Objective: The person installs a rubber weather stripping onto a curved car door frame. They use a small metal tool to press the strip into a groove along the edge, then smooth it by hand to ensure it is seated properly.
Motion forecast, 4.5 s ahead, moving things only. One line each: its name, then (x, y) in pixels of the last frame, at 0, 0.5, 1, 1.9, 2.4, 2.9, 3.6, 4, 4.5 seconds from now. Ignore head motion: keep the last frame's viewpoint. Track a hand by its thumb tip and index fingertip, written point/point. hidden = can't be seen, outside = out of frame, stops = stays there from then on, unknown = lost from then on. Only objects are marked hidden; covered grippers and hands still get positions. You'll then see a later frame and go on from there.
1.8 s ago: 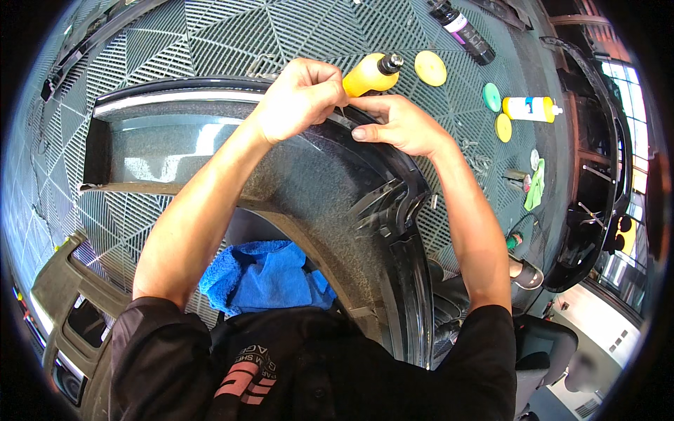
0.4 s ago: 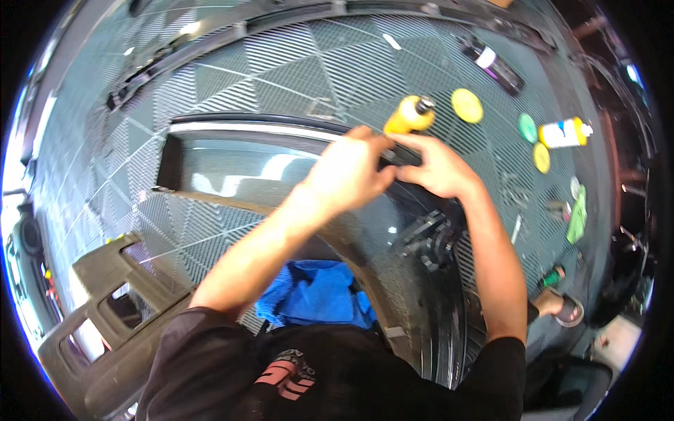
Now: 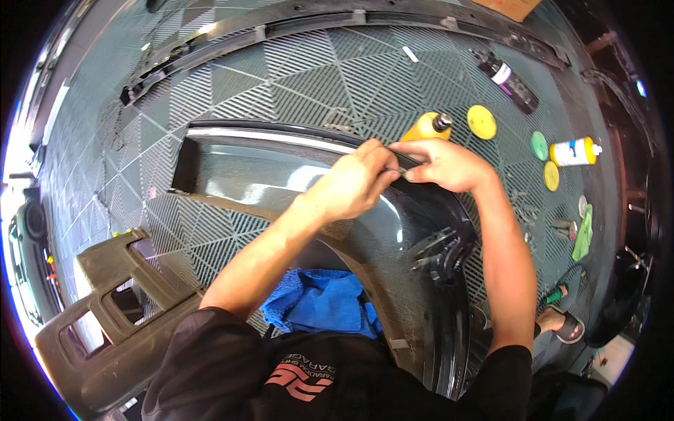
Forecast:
curved black car body panel: (371, 226) (364, 223) (361, 223) (360, 218) stops
gray adhesive strip: (305, 140) (289, 142) (289, 141) (293, 137) stops
left hand: (391, 177)/(388, 169) (357, 168)/(353, 161) (354, 168)/(350, 164) (353, 158)/(351, 159) (356, 155)/(353, 157) (355, 154)/(354, 156) (355, 152)/(358, 153) (356, 151)/(355, 154) (356, 151)/(360, 151)
right hand: (407, 177)/(391, 150) (403, 175)/(387, 155) (386, 175)/(383, 163) (388, 173)/(399, 165) (396, 168)/(388, 154) (380, 158)/(400, 162) (374, 164)/(396, 162) (389, 166)/(382, 154) (371, 160)/(390, 158)

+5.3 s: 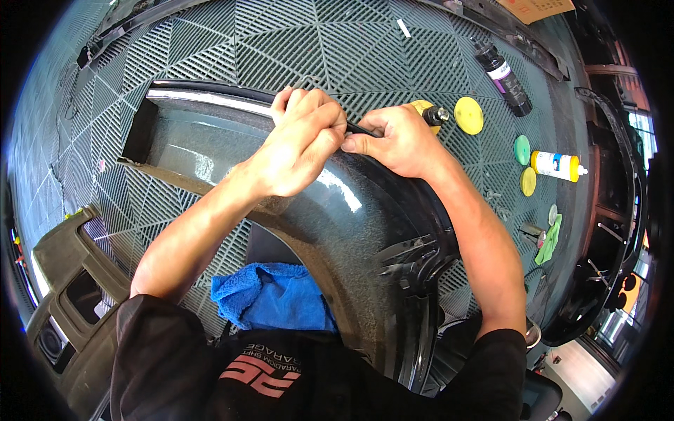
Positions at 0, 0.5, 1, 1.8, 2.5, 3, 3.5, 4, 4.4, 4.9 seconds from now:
curved black car body panel: (329, 213) (335, 211) (329, 213) (375, 246) (391, 284) (389, 269) (378, 260) (383, 262) (370, 261) (378, 258)
gray adhesive strip: (253, 106) (256, 104) (251, 107) (318, 126) (365, 183) (344, 164) (332, 155) (331, 156) (323, 148) (327, 152)
left hand: (332, 134)/(334, 135) (331, 132)/(331, 134) (335, 134)/(338, 133) (397, 180)/(390, 173) (420, 248)/(405, 245) (392, 216)/(392, 211) (385, 204)/(389, 196) (392, 206)/(395, 197) (397, 202)/(397, 195) (399, 202)/(401, 193)
right hand: (342, 146)/(365, 146) (363, 151)/(353, 127) (342, 142)/(367, 143) (407, 220)/(420, 185) (425, 268)/(432, 237) (414, 237)/(402, 211) (400, 221)/(409, 216) (410, 232)/(399, 204) (401, 214)/(418, 213) (412, 227)/(401, 195)

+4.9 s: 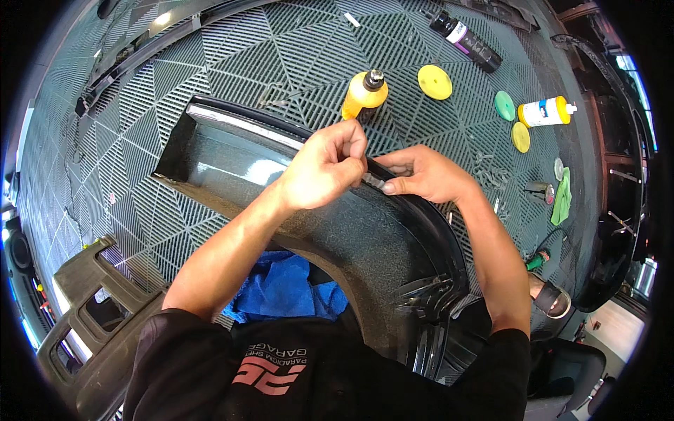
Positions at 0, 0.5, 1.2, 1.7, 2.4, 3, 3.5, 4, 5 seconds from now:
curved black car body panel: (353, 229) (350, 228) (350, 227) (348, 227) (347, 235) (353, 235) (365, 241) stops
left hand: (357, 167)/(353, 157) (355, 161)/(350, 151) (354, 160)/(351, 151) (358, 161)/(352, 152) (364, 159)/(356, 158) (364, 162)/(362, 158) (376, 196)/(373, 160) (376, 189)/(367, 165) (371, 191)/(364, 182)
right hand: (384, 194)/(370, 168) (363, 178)/(377, 174) (373, 185)/(392, 187) (386, 188)/(390, 171) (390, 179)/(394, 168) (387, 199)/(383, 175) (398, 213)/(398, 191) stops

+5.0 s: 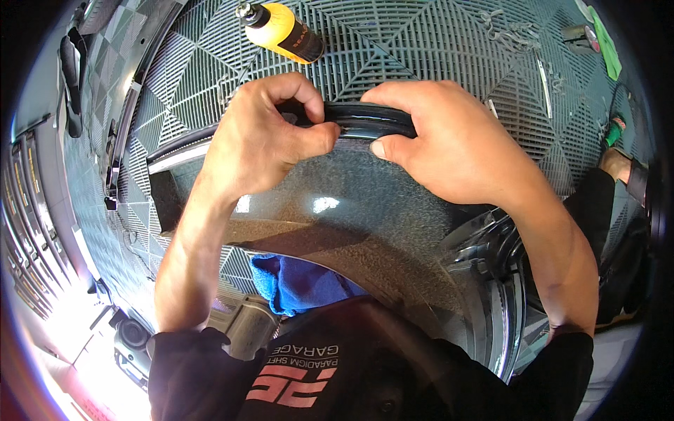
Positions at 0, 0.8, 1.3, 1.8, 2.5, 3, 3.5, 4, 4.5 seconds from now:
curved black car body panel: (358, 205) (353, 204) (352, 204) (353, 203) (351, 202) (349, 201) stops
left hand: (333, 134)/(317, 128) (328, 133)/(311, 130) (328, 130)/(310, 129) (328, 131)/(309, 130) (321, 133)/(301, 130) (317, 134)/(295, 130) (314, 134)/(287, 130) (310, 131)/(284, 129) (315, 145)/(329, 106)

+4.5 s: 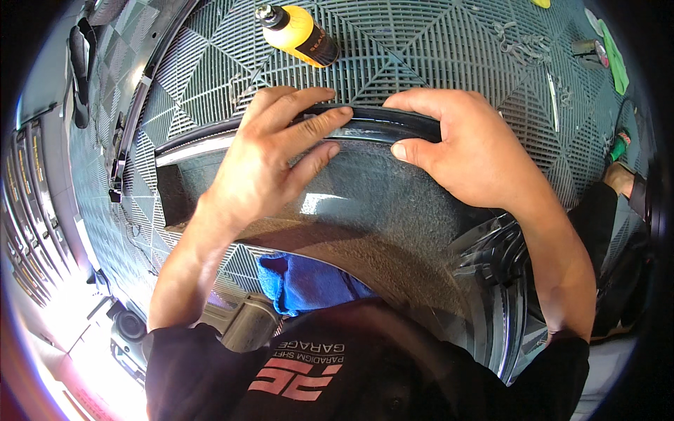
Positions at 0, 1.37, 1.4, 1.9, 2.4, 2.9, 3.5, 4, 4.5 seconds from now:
gray adhesive strip: (221, 143) (235, 142) (236, 141) (237, 137) (239, 133) (238, 134) (237, 134) (230, 136) (228, 137)
left hand: (330, 151)/(345, 113) (339, 153)/(348, 136) (338, 153)/(348, 135) (339, 148)/(347, 132) (334, 139)/(340, 125) (340, 147)/(352, 124) (331, 143)/(338, 128) (324, 143)/(342, 125) (321, 140)/(327, 125)

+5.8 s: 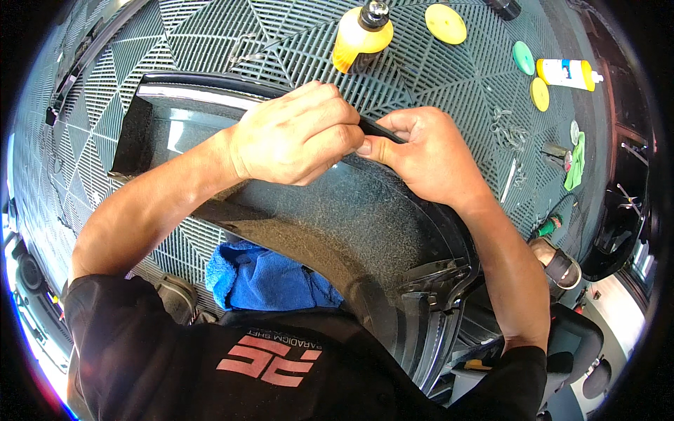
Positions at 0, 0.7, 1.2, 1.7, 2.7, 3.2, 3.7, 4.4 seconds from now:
curved black car body panel: (342, 216) (344, 214) (345, 213) (343, 214) (329, 207) stops
gray adhesive strip: (240, 102) (242, 101) (240, 102) (238, 100) (209, 110) (215, 110) (207, 107) (205, 106)
left hand: (336, 144)/(355, 133) (344, 143)/(355, 131) (342, 136)/(358, 125) (349, 132)/(363, 120) (288, 149)/(303, 117) (310, 137)/(297, 130) (301, 121)/(286, 120) (293, 110)/(279, 109)
right hand: (358, 147)/(372, 141) (359, 150)/(362, 138) (365, 136)/(365, 134) (353, 139)/(363, 132) (348, 150)/(333, 126) (340, 146)/(345, 133) (340, 132)/(333, 123) (320, 135)/(357, 133)

